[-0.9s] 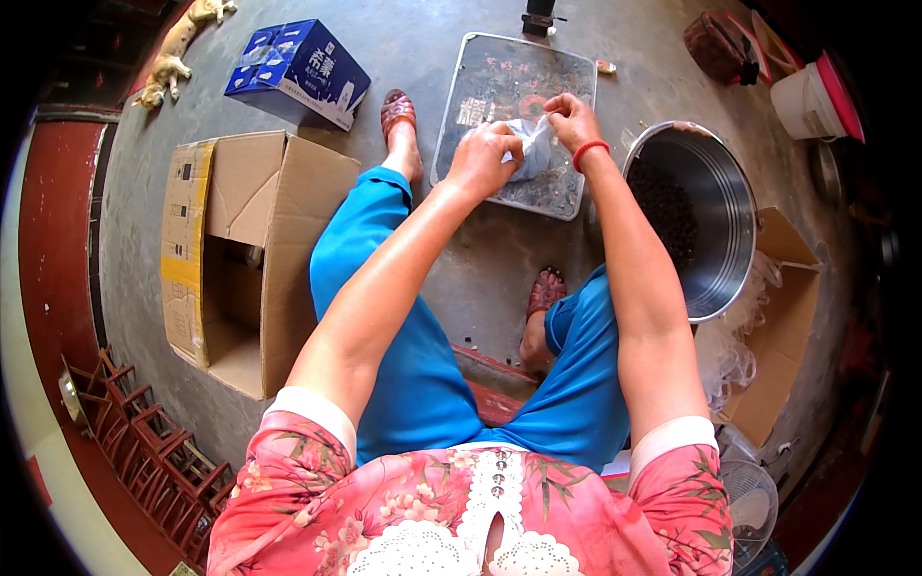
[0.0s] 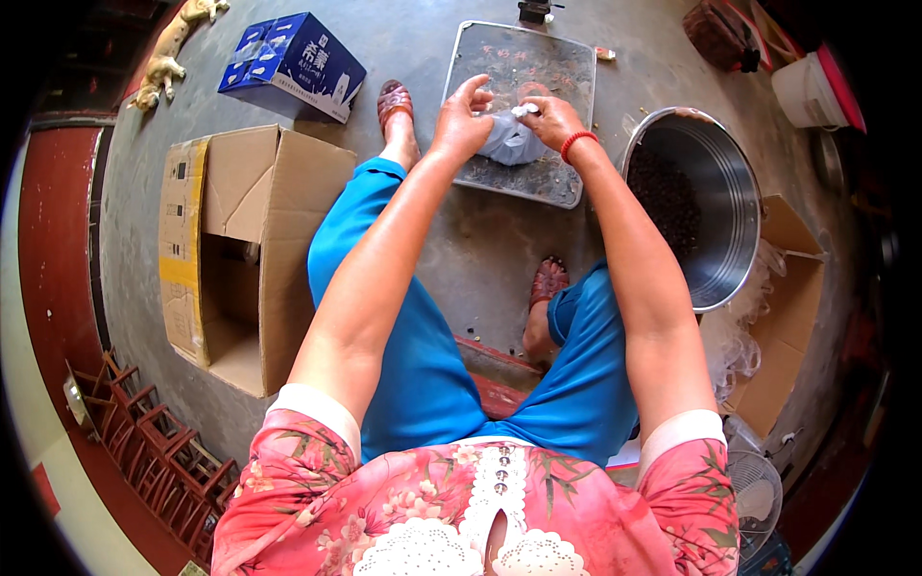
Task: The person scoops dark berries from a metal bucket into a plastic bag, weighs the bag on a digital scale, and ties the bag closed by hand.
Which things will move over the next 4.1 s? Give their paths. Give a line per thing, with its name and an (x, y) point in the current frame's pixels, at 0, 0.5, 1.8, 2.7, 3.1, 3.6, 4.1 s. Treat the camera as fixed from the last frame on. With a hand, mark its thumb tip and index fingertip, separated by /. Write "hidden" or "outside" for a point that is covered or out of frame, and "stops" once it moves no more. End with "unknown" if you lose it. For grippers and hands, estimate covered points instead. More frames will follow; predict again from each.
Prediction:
translucent plastic bag of dark berries: (511, 138) (498, 123) (502, 110) (514, 100) (495, 101) (492, 98) (501, 114)
left hand: (494, 118)/(488, 85) (510, 168)/(486, 109) (515, 91)/(514, 75) (537, 143)/(520, 85) (532, 128)/(522, 111) (518, 111)/(517, 99) (520, 115)/(528, 117)
right hand: (516, 117)/(519, 104) (500, 98)/(495, 95) (489, 118)/(495, 109) (512, 91)/(513, 98) (499, 96)/(506, 97) (500, 85)/(504, 72) (513, 67)/(515, 61)

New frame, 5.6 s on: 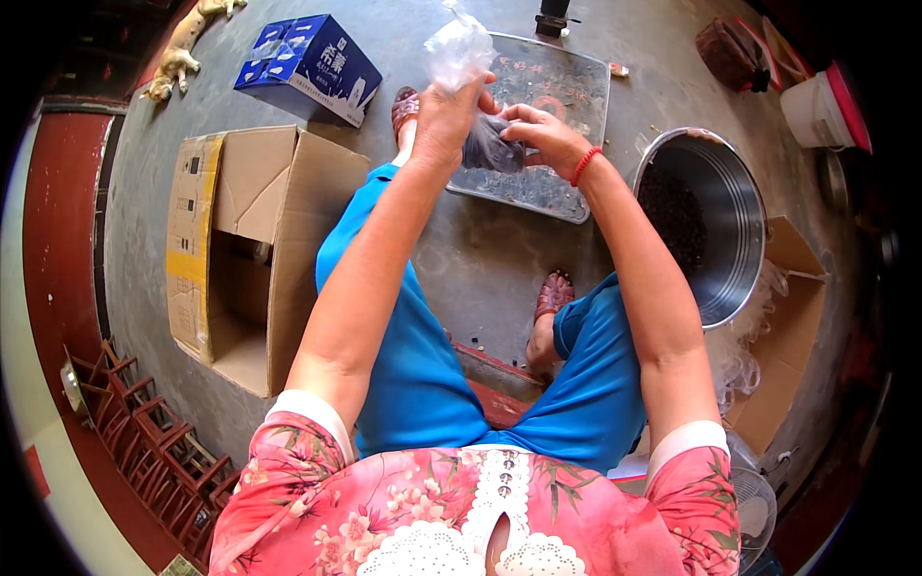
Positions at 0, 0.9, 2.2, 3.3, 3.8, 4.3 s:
translucent plastic bag of dark berries: (481, 121) (506, 138) (507, 148) (518, 124) (518, 126) (517, 117)
left hand: (484, 76)/(491, 81) (505, 95)/(507, 105) (525, 94)/(523, 94) (528, 86)/(522, 73) (493, 92)/(482, 81) (508, 100)/(521, 97)
right hand: (505, 134)/(497, 124) (526, 99)/(520, 89) (500, 134)/(487, 141) (503, 114)/(512, 101) (522, 103)/(526, 97) (533, 92)/(534, 85)

